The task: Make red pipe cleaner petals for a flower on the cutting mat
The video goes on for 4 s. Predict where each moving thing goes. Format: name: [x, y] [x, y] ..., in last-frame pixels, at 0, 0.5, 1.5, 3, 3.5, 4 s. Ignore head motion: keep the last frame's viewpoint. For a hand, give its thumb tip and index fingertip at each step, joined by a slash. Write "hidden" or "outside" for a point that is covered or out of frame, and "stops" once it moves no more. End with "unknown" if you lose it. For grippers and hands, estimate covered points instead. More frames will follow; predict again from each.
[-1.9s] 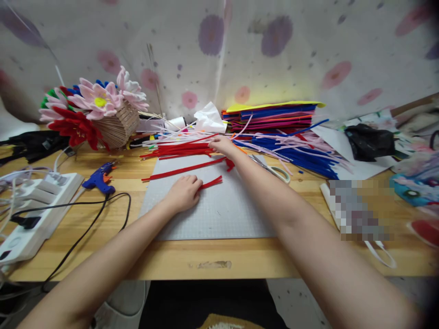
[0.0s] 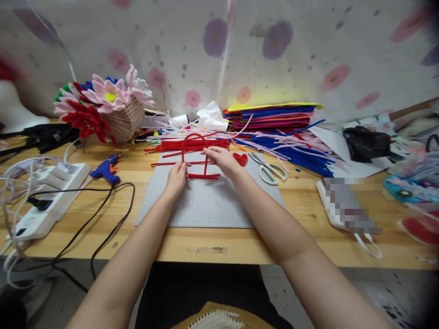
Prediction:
red pipe cleaner: [194, 137] [194, 149] [191, 153] [199, 154] [207, 169] [211, 171]
left hand: [153, 161]/[159, 164] [166, 174]/[171, 175] [171, 177]/[173, 177] [175, 186]/[175, 187] [177, 189]/[182, 187] [180, 192]/[185, 189]
right hand: [172, 147]/[170, 152] [172, 159]/[169, 160] [168, 165]/[167, 163] [168, 173]/[166, 173] [179, 155]/[176, 160] [189, 147]/[184, 153]

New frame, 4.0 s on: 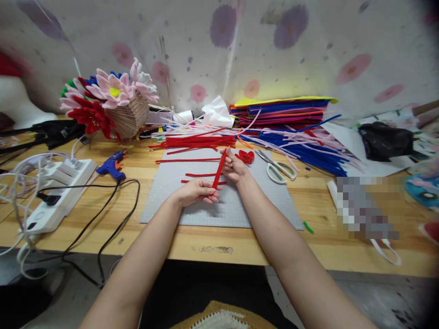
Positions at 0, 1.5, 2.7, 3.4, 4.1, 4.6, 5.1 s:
white-handled scissors: [276, 169] [277, 167] [217, 168] [216, 169] [220, 169] [221, 170] [254, 155]
red pipe cleaner: [220, 169] [189, 164] [185, 163] [199, 163] [205, 167] [207, 173] [211, 181]
left hand: [186, 190]/[190, 188] [162, 168]/[160, 161] [155, 166]/[151, 166] [166, 171]/[167, 168] [169, 174]/[172, 176] [170, 176]/[173, 178] [171, 177]/[173, 163]
right hand: [195, 143]/[190, 150] [240, 168]/[245, 166] [186, 153]/[170, 171] [190, 152]/[170, 173] [200, 151]/[175, 172] [199, 151]/[183, 169] [233, 141]/[212, 152]

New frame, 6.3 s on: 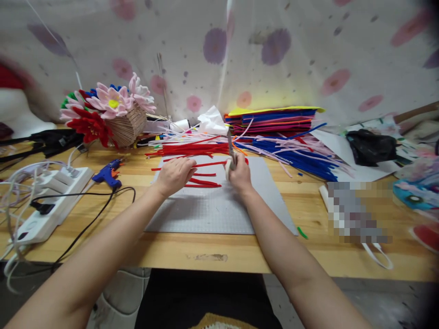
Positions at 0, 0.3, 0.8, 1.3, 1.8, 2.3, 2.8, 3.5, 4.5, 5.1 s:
white-handled scissors: [232, 155] [238, 153] [225, 162] [215, 167] [215, 167] [218, 166] [213, 168] [214, 168] [229, 164] [235, 162]
red pipe cleaner: [198, 165] [201, 153] [210, 151] [204, 156] [204, 157] [202, 157] [201, 158] [201, 159] [214, 175] [218, 179]
left hand: [162, 168]/[162, 164] [147, 159]/[149, 159] [180, 172]/[182, 173] [179, 175]/[178, 178] [179, 175]/[178, 178] [182, 182]/[182, 175] [180, 183]/[181, 182] [183, 185]/[182, 182] [181, 190]/[187, 183] [184, 194]/[188, 185]
right hand: [195, 160]/[199, 157] [196, 157]/[203, 154] [181, 170]/[185, 167] [175, 176]/[179, 171] [175, 175]/[180, 171] [179, 173]/[182, 167] [175, 177]/[181, 171] [174, 178]/[181, 171] [188, 162]/[187, 163] [193, 160]/[194, 160]

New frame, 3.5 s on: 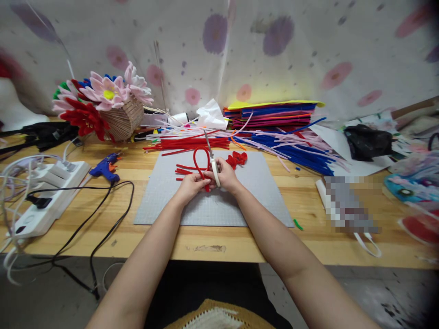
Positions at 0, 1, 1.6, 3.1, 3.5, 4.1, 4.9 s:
white-handled scissors: [213, 163] [229, 158] [234, 156] [228, 157] [214, 173] [213, 174] [219, 164]
red pipe cleaner: [201, 153] [214, 168] [217, 173] [198, 165] [186, 163] [196, 163] [207, 164]
left hand: [182, 179]/[181, 176] [181, 184]/[186, 177] [183, 187]/[187, 179] [167, 170]/[168, 171] [154, 166]/[154, 161] [161, 169]/[160, 167] [170, 172]/[172, 170]
right hand: [173, 172]/[180, 166] [187, 156]/[186, 157] [192, 154]/[193, 154] [187, 154]/[188, 157] [188, 163]/[175, 181] [187, 157]/[169, 182] [203, 148]/[178, 165]

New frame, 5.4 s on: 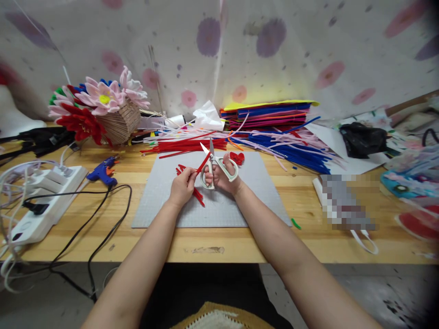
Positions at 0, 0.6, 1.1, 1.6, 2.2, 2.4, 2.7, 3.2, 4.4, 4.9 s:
white-handled scissors: [215, 164] [258, 151] [258, 152] [254, 152] [224, 152] [244, 148] [231, 150] [212, 168] [211, 162] [216, 159]
red pipe cleaner: [198, 196] [194, 189] [199, 169] stops
red pipe cleaner: [202, 164] [198, 171] [199, 166] [193, 164] hidden hidden hidden hidden hidden hidden
red pipe cleaner: [179, 154] [179, 154] [179, 154] [185, 153] [202, 160] [207, 158] [205, 134] [192, 150] [195, 157] [195, 161]
left hand: [165, 172]/[166, 175] [152, 179]/[162, 168] [158, 167]/[160, 163] [142, 151]/[144, 151] [152, 166]/[154, 164] [150, 166]/[153, 165] [155, 157]/[158, 159] [153, 165]/[155, 166] [172, 175]/[173, 171] [174, 179]/[175, 174]
right hand: [196, 148]/[178, 166] [245, 140]/[221, 147] [240, 141]/[221, 149] [222, 142]/[217, 149] [188, 158]/[194, 149] [201, 152]/[207, 147] [187, 156]/[191, 153] [172, 176]/[173, 169] [169, 172]/[178, 163] [174, 168]/[178, 159]

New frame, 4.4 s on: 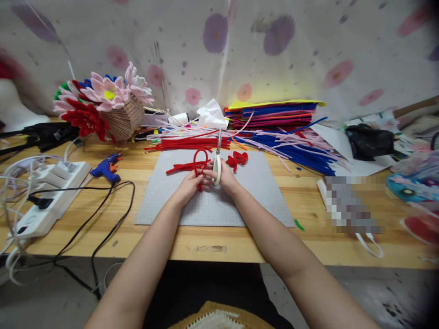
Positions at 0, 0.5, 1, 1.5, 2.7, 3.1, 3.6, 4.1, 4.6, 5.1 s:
white-handled scissors: [217, 161] [224, 158] [232, 149] [257, 166] [260, 169] stops
red pipe cleaner: [200, 155] [200, 159] [185, 149] [196, 154] [198, 171] [196, 168] [202, 156] [209, 149] [217, 159] [212, 159]
left hand: [175, 173]/[176, 169] [178, 177]/[179, 173] [161, 163]/[162, 165] [172, 174]/[174, 165] unknown
right hand: [173, 170]/[182, 161] [179, 166]/[182, 158] [194, 150]/[195, 150] [224, 167]/[231, 165] [166, 175]/[167, 173] [170, 174]/[168, 174] [174, 170]/[174, 168] [176, 161]/[177, 161] [175, 168]/[178, 167] [172, 170]/[174, 169]

